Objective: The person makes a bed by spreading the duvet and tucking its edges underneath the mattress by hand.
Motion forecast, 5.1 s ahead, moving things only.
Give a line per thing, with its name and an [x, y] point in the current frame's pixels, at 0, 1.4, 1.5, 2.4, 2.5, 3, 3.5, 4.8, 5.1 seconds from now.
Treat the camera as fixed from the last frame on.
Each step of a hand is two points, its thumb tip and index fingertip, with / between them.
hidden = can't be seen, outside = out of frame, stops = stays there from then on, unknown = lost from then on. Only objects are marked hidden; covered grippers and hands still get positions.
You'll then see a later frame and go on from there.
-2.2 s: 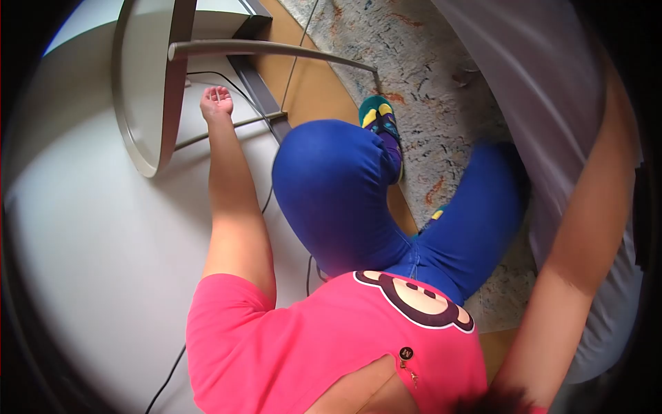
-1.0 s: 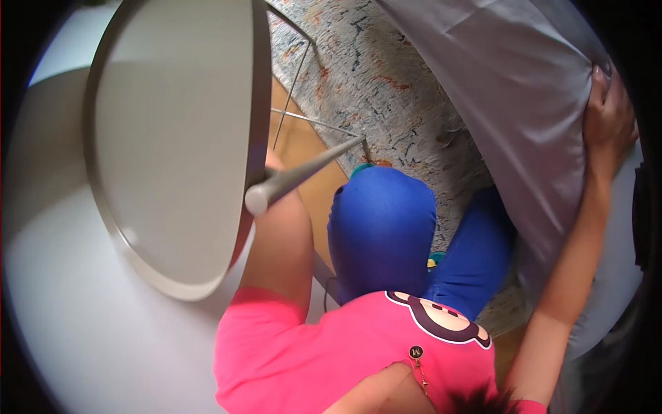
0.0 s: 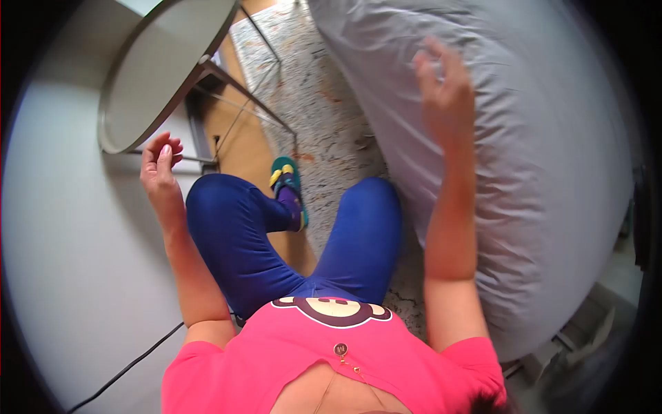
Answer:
light grey bed sheet: [496, 155] [493, 162] [490, 153] [495, 151] [495, 152] [501, 149] [496, 159] [497, 174] [499, 179]
left hand: [170, 147]/[176, 137] [379, 90]/[391, 91] [377, 83]/[391, 81] [405, 154]/[415, 138] [408, 148]/[421, 134] [407, 144]/[418, 135] [408, 141]/[416, 136] [436, 217]/[449, 216] [442, 266]/[451, 265]
right hand: [419, 64]/[426, 46] [457, 225]/[458, 214] [455, 224]/[457, 213] [424, 202]/[446, 198] [425, 197]/[445, 195] [402, 173]/[428, 158] [405, 160]/[421, 150] [436, 272]/[454, 268] [449, 267]/[465, 264]

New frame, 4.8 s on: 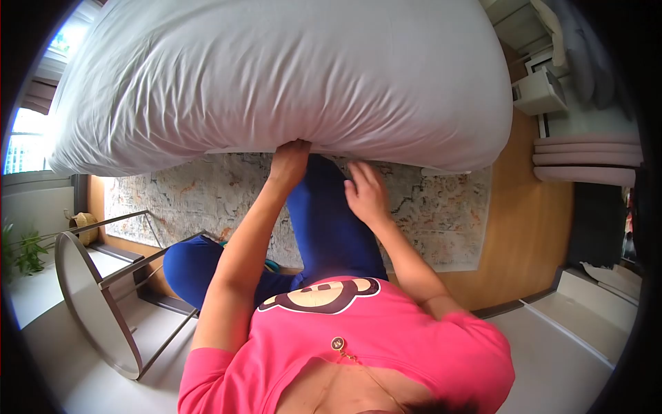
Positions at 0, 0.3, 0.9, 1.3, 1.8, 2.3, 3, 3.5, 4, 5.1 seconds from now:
light grey bed sheet: [290, 78] [293, 77] [271, 59] [236, 60] [169, 80] [176, 76] [185, 69] [188, 63] [144, 77] [140, 71]
left hand: [300, 156]/[306, 143] [340, 174]/[346, 164] [302, 194]/[305, 189] [141, 178]/[158, 181] [152, 161]/[155, 151] [167, 168]/[161, 160] [167, 173]/[166, 158] [165, 160]/[170, 155] [133, 168]/[124, 163] [108, 163]/[104, 164]
right hand: [346, 182]/[350, 161] [354, 164]/[360, 145] [341, 167]/[353, 154] [216, 197]/[212, 179] [184, 183]/[169, 167] [176, 180]/[170, 155] [182, 177]/[166, 151] [181, 168]/[167, 151] [146, 178]/[133, 163] [133, 176]/[129, 155]

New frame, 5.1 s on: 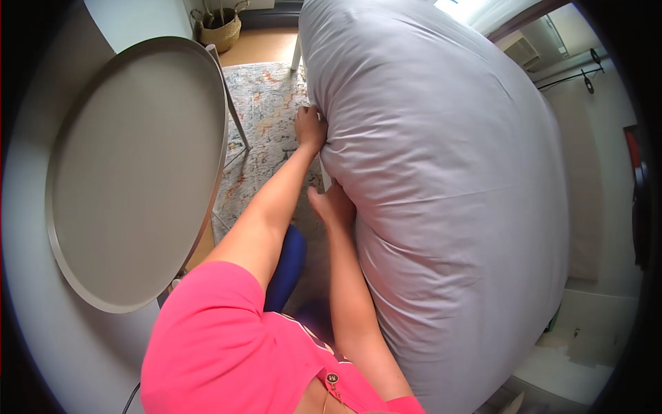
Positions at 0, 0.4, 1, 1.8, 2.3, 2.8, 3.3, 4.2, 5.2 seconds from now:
light grey bed sheet: [445, 197] [446, 197] [447, 189] [436, 155] [431, 157] [436, 163] [437, 161] [441, 175] [448, 229]
left hand: [320, 116]/[317, 106] [325, 159]/[332, 148] [313, 138]/[319, 131] [313, 102]/[313, 96] [313, 111]/[318, 106] [307, 93]/[315, 86] [319, 87]/[323, 74] [330, 107]/[331, 102] [330, 147]/[332, 141]
right hand: [314, 191]/[338, 173] [314, 194]/[335, 179] [313, 168]/[337, 148] [324, 132]/[330, 110] [327, 125]/[330, 105] [329, 135]/[330, 114] [328, 135]/[328, 112] [315, 143]/[329, 122] [317, 193]/[337, 167]

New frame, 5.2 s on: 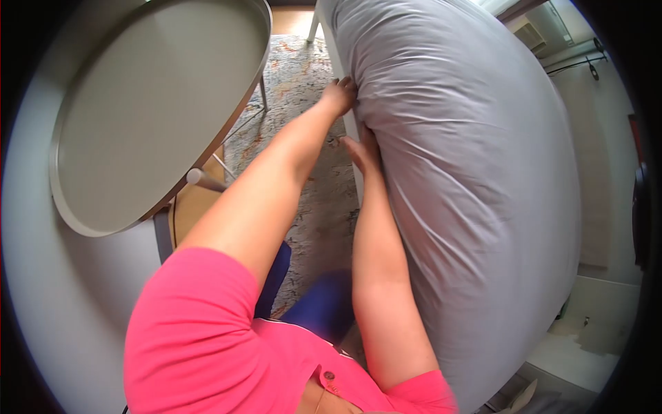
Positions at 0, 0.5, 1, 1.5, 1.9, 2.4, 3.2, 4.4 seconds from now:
light grey bed sheet: [471, 186] [451, 224] [451, 243] [452, 252] [464, 234] [477, 248] [450, 193] [450, 193]
left hand: [353, 100]/[354, 95] [315, 243]/[318, 220] [318, 274]/[332, 264] [336, 169]/[349, 158] [356, 143]/[357, 139] [384, 141]/[375, 134] [409, 253]/[412, 221] [286, 331]/[282, 315]
right hand: [342, 138]/[361, 115] [339, 144]/[354, 121] [334, 147]/[353, 123] [349, 220]/[367, 203] [354, 216]/[380, 200] [357, 261]/[368, 243] [451, 399]/[462, 400] [465, 378]/[478, 374]

